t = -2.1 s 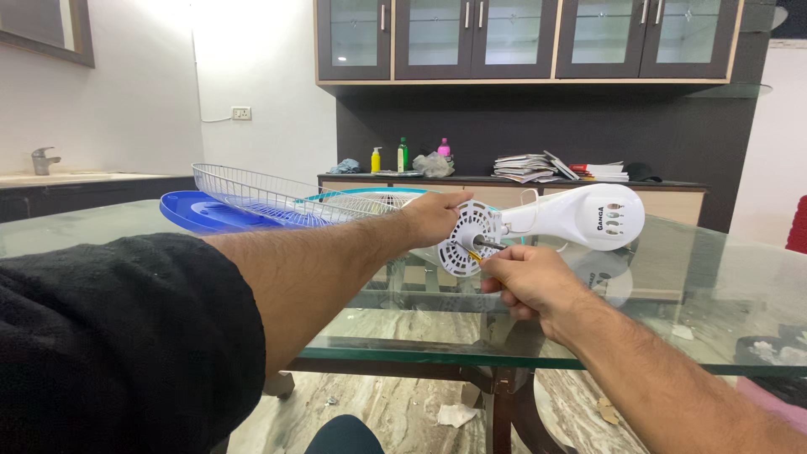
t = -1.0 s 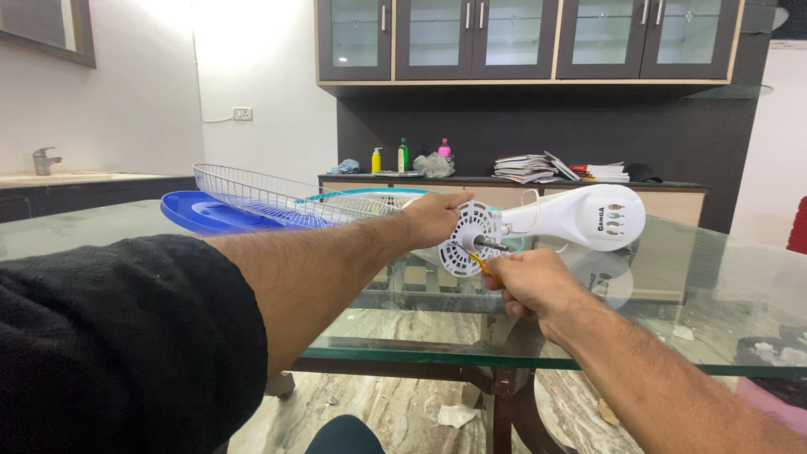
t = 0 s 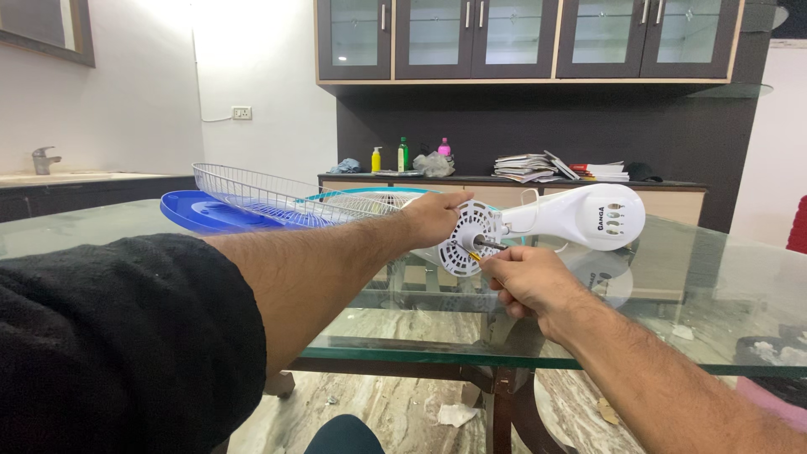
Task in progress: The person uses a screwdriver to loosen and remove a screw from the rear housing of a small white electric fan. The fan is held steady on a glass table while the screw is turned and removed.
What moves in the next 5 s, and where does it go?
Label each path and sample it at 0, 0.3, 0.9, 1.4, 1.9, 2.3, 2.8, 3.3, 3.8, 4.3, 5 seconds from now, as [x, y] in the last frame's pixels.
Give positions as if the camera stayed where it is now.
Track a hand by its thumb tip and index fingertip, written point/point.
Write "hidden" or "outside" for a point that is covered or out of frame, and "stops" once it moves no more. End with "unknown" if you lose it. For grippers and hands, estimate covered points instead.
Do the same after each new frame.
yellow-handled screwdriver: [479, 260] [484, 265] [485, 265] [488, 268] [480, 260] [482, 262] [486, 267] [486, 266] [488, 270] [491, 275] [494, 273]

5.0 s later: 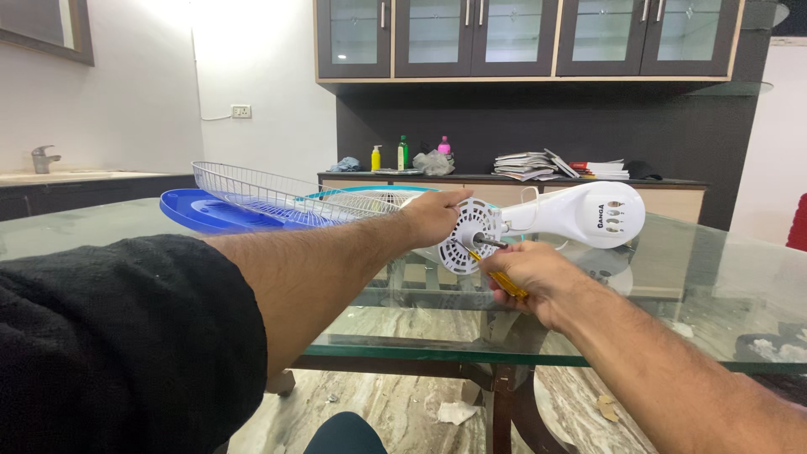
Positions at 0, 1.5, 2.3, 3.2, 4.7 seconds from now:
left hand: [457, 206]/[472, 195] [459, 205]/[474, 191] [457, 206]/[472, 192] [456, 206]/[472, 194] [457, 251]/[463, 236]

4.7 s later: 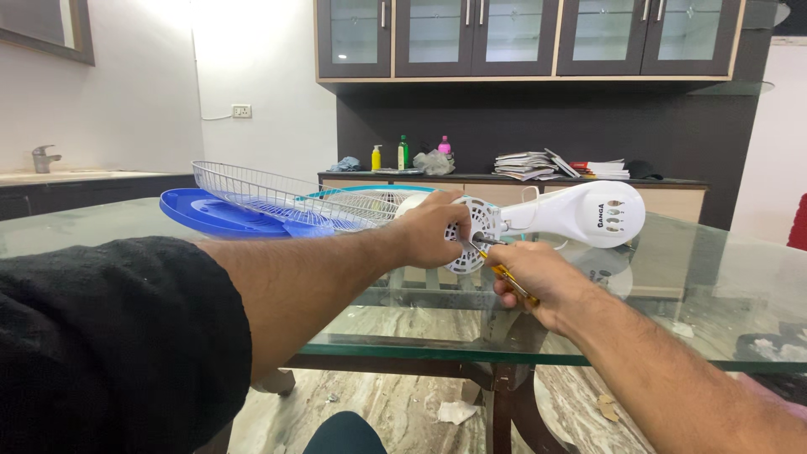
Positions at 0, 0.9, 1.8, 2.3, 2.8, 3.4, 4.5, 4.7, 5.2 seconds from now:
left hand: [457, 251]/[464, 236] [459, 249]/[463, 230] [454, 253]/[456, 240] [458, 249]/[452, 239] [459, 249]/[451, 242] [455, 250]/[457, 241] [397, 242]/[394, 238] [374, 247]/[373, 246] [422, 176]/[417, 181]

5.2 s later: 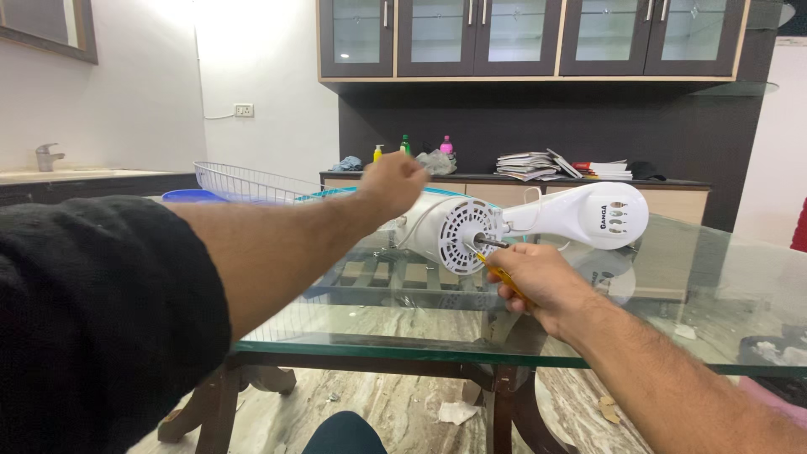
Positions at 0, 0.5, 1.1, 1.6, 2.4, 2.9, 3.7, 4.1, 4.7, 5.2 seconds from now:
left hand: [424, 175]/[418, 180] [473, 214]/[482, 197] stops
right hand: [491, 263]/[491, 271] [494, 280]/[496, 274] [505, 270]/[505, 270] [504, 267]/[503, 273] [505, 268]/[507, 280] [505, 267]/[510, 285] [502, 272]/[505, 273] [503, 266]/[506, 279] [500, 264]/[497, 279] [496, 269]/[503, 276]

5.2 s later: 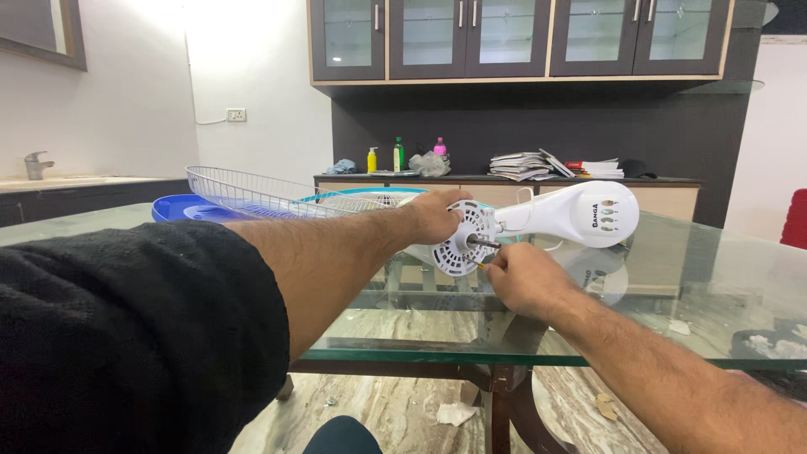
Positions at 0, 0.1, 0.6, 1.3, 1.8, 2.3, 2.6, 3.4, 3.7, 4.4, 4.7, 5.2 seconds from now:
right hand: [489, 270]/[497, 278] [490, 270]/[496, 278] [488, 266]/[497, 276] [498, 270]/[508, 284] [498, 270]/[504, 287] [498, 269]/[505, 286] [498, 271]/[505, 288] [499, 272]/[502, 293] [501, 276]/[503, 295] [499, 271]/[503, 291] [499, 274]/[504, 293] [497, 279]/[507, 284]

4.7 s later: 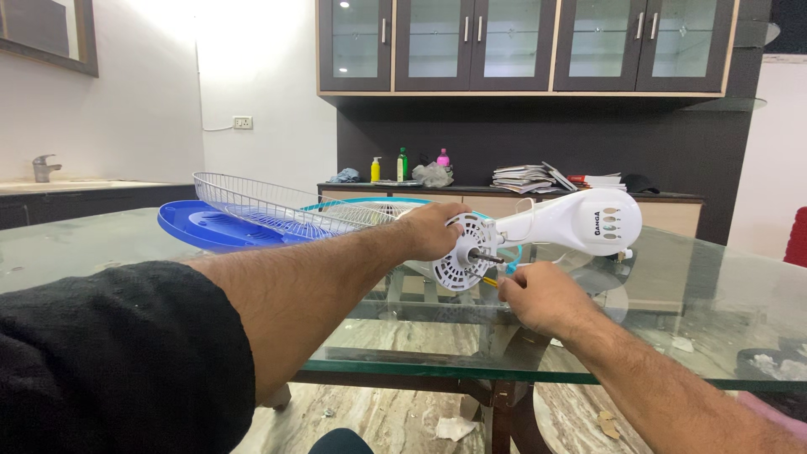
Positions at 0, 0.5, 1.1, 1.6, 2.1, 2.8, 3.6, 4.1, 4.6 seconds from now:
left hand: [458, 228]/[464, 217] [463, 225]/[471, 210] [460, 224]/[468, 212] [463, 231]/[466, 209] [463, 217]/[460, 201] [459, 210]/[456, 205] [460, 206]/[455, 214] stops
right hand: [503, 283]/[507, 303] [500, 288]/[510, 293] [501, 286]/[508, 290] [503, 281]/[508, 286] [494, 279]/[502, 286] [493, 282]/[500, 298] [493, 282]/[500, 300] [491, 284]/[498, 286] [493, 290]/[502, 282]

